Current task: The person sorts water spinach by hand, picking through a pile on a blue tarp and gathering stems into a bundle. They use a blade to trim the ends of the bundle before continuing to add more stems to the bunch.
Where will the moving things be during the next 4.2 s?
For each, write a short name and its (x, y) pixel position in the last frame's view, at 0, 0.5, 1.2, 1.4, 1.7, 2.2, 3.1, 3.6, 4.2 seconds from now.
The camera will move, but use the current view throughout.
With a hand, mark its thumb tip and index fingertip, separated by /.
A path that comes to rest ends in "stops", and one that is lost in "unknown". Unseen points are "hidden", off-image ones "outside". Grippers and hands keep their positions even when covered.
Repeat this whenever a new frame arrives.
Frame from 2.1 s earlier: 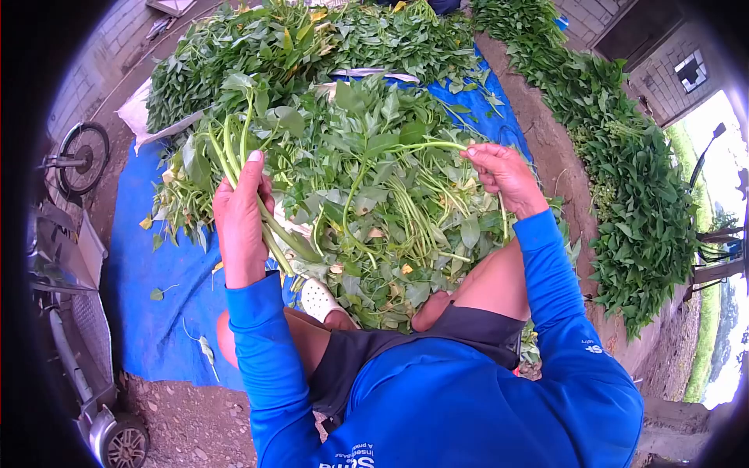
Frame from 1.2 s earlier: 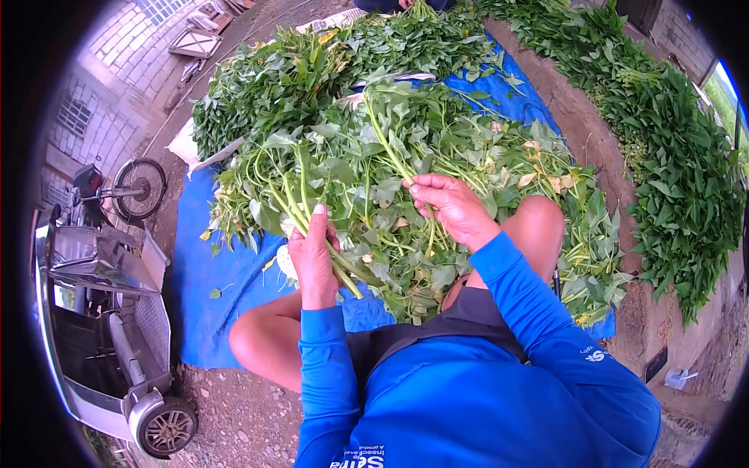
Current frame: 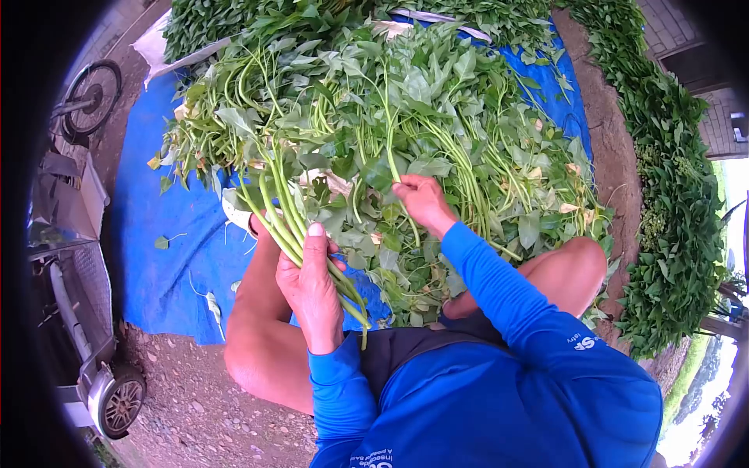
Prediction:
bundle of water spinach: (284, 222) (333, 226) (485, 225) (506, 242) (514, 192) (382, 201) (333, 201) (256, 202) (241, 197)
water spinach stem: (391, 152) (494, 186) hidden hidden hidden hidden hidden hidden hidden
water spinach stem: hidden hidden hidden hidden hidden hidden hidden (390, 195) (356, 175)
left hand: (314, 226)/(323, 234) (369, 234)/(363, 235) (485, 260)/(479, 257) (500, 291)/(491, 285) (476, 245)/(423, 175) (391, 202)/(385, 220) (348, 199)/(352, 217) (281, 200)/(290, 227) (269, 209)/(276, 213)
right hand: (395, 187)/(397, 183) (506, 213)/(496, 201) (519, 285)/(520, 256) (513, 238)/(496, 228) (513, 199)/(504, 188) (424, 177)/(413, 160) (448, 298)/(442, 294) (552, 208)/(559, 189) (340, 205)/(352, 201)

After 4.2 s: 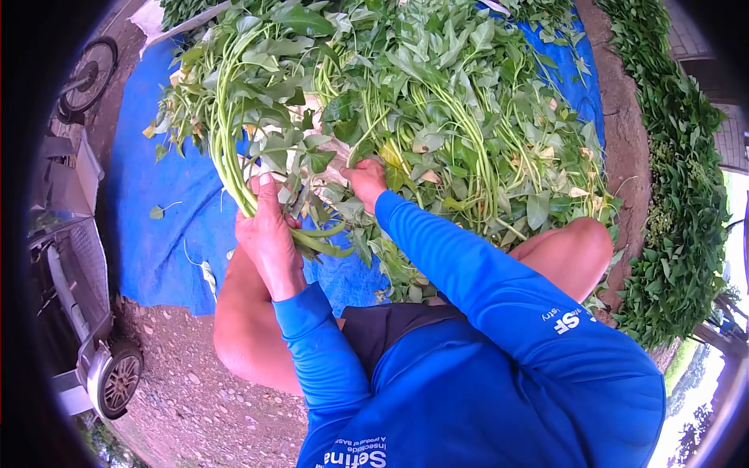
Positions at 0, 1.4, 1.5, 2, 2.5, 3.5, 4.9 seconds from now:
bundle of water spinach: (234, 164) (378, 172) (385, 166) (387, 161) (332, 171) (348, 170) (386, 182)
water spinach stem: (360, 140) (416, 209) hidden hidden hidden hidden hidden
water spinach stem: hidden hidden hidden hidden hidden (459, 125) (404, 179)
left hand: (264, 176)/(272, 181) (408, 187)/(399, 199) (420, 194)/(412, 207) (409, 200)/(402, 208) (369, 191)/(368, 203) (384, 185)/(383, 199) (412, 186)/(415, 197)
right hand: (342, 172)/(354, 168) (429, 235)/(422, 215) (424, 239)/(414, 222) (431, 160)/(429, 158) (497, 125)/(493, 122) (473, 152)/(474, 147) (417, 203)/(415, 204)

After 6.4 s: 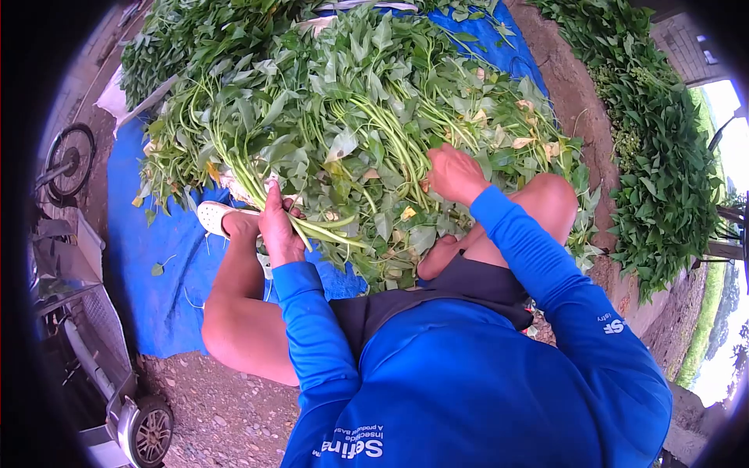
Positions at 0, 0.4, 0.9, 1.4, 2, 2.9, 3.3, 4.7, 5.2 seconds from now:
bundle of water spinach: (248, 181) (253, 176) (264, 179) (278, 172) (305, 166) (284, 184) (287, 177) (300, 175) (313, 176)
water spinach stem: hidden (374, 118) (387, 70) (378, 51) (331, 128) hidden hidden hidden hidden
water spinach stem: hidden hidden hidden hidden hidden (372, 115) (388, 92) (386, 51) (315, 154)
left hand: (270, 180)/(281, 192) (278, 184)/(286, 194) (287, 180)/(296, 194) (306, 180)/(313, 195) (325, 167)/(340, 181) (313, 191)/(318, 201) (317, 187)/(321, 196) (329, 184)/(329, 193) (341, 190)/(342, 194)
right hand: (433, 173)/(436, 167) (393, 143)/(399, 138) (416, 100)/(411, 94) (398, 65)/(397, 62) (352, 156)/(354, 148) (381, 134)/(390, 128) (405, 107)/(405, 113) (392, 83)/(391, 64) (326, 169)/(325, 159)

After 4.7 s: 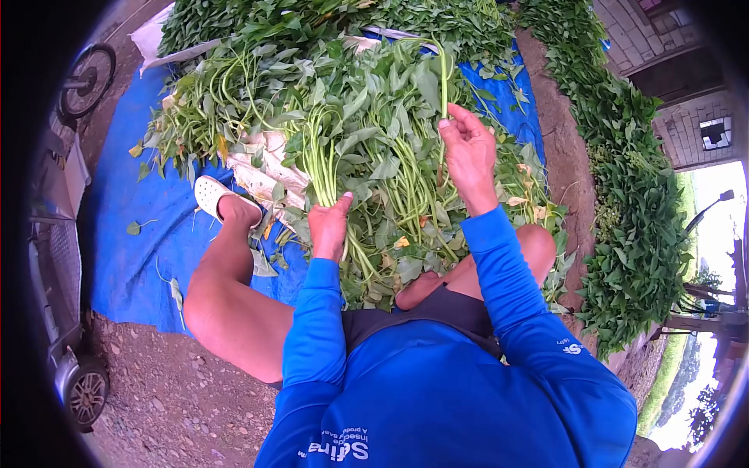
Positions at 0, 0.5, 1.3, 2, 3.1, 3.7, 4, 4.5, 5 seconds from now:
bundle of water spinach: (323, 178) (337, 182) (275, 167) (314, 163) (335, 195) (302, 178) (309, 177) (324, 168) (338, 172)
water spinach stem: (445, 94) (345, 163) hidden hidden hidden hidden hidden hidden hidden
water spinach stem: hidden hidden hidden (457, 136) (349, 198) hidden hidden hidden hidden
water spinach stem: hidden hidden hidden hidden hidden (398, 146) (415, 125) (446, 118) (399, 130)
left hand: (349, 194)/(345, 203) (360, 202)/(358, 207) (302, 183)/(304, 190) (344, 183)/(340, 187) (360, 217)/(359, 224) (334, 207)/(334, 213) (338, 202)/(338, 209) (357, 192)/(352, 202) (370, 186)/(365, 199)
right hand: (442, 122)/(444, 106) (352, 180)/(350, 171) (402, 284)/(396, 268) (468, 159)/(469, 156) (369, 223)/(369, 223) (402, 167)/(407, 168) (415, 144)/(414, 143) (447, 136)/(446, 133) (409, 163)/(414, 156)

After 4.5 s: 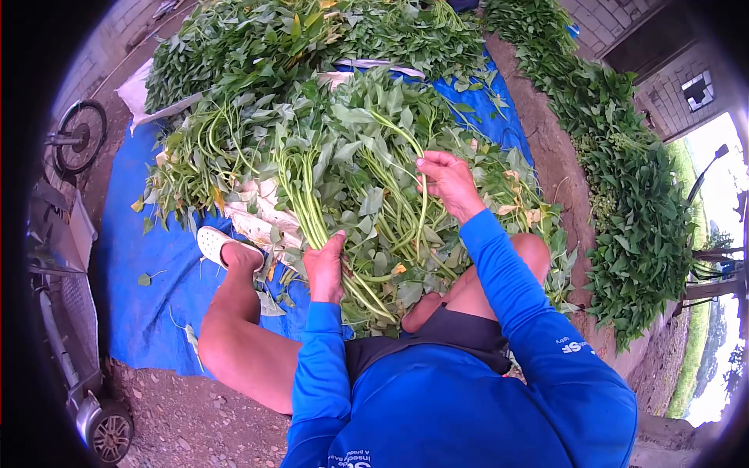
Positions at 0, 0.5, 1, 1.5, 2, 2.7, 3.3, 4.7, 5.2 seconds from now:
bundle of water spinach: (308, 211) (322, 212) (330, 234) (299, 224) (305, 218) (332, 231) (333, 237) (294, 221) (301, 220)
water spinach stem: (414, 144) (371, 164) hidden hidden hidden hidden hidden hidden hidden
water spinach stem: hidden hidden hidden (394, 185) (419, 147) (349, 236) hidden hidden hidden
water spinach stem: hidden hidden hidden hidden hidden hidden hidden (404, 163) (433, 154)
left hand: (341, 229)/(338, 239) (353, 221)/(351, 234) (352, 242)/(355, 250) (325, 232)/(327, 242) (335, 228)/(335, 239) (348, 234)/(354, 248) (361, 256)/(361, 261) (328, 239)/(325, 244) (331, 237)/(329, 243)
right hand: (418, 161)/(418, 158) (385, 195)/(390, 186) (354, 264)/(354, 265) (402, 198)/(404, 191) (436, 179)/(431, 171) (367, 267)/(367, 262) (365, 278)/(368, 279) (405, 176)/(407, 176) (432, 180)/(430, 173)

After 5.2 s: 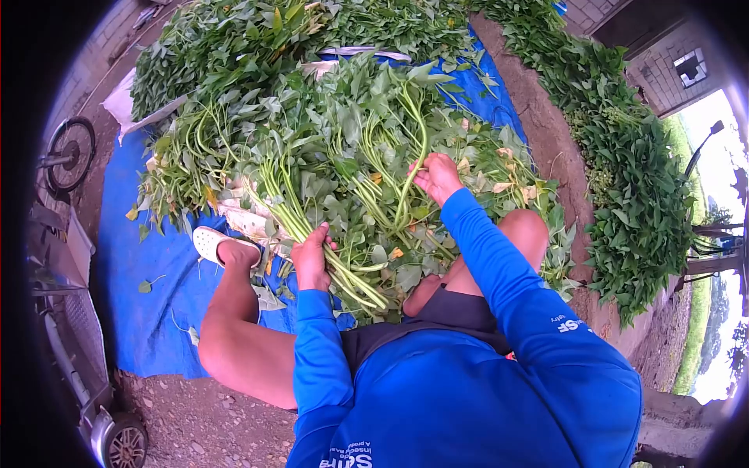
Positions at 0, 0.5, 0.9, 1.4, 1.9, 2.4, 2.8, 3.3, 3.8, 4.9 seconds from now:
bundle of water spinach: (293, 211) (291, 212) (302, 211) (322, 223) (306, 216) (292, 204) (281, 199) (258, 201) (251, 209) (266, 203)
water spinach stem: (423, 135) (405, 118) (376, 132) (343, 230) hidden hidden hidden hidden hidden hidden
water spinach stem: hidden hidden hidden hidden hidden hidden hidden hidden (389, 182) (422, 124)
left hand: (324, 225)/(323, 232) (325, 221)/(323, 228) (335, 219)/(334, 229) (339, 227)/(351, 236) (338, 232)/(333, 233) (320, 220)/(323, 220) (303, 209)/(306, 213) (286, 206)/(291, 206) (279, 216)/(282, 215) (300, 215)/(304, 219)
right hand: (424, 161)/(421, 154) (409, 139)/(405, 131) (389, 165)/(389, 152) (360, 247)/(356, 243) (350, 222)/(353, 217) (366, 162)/(367, 160) (384, 291)/(378, 283) (382, 306)/(383, 306) (402, 199)/(406, 197) (452, 157)/(441, 157)

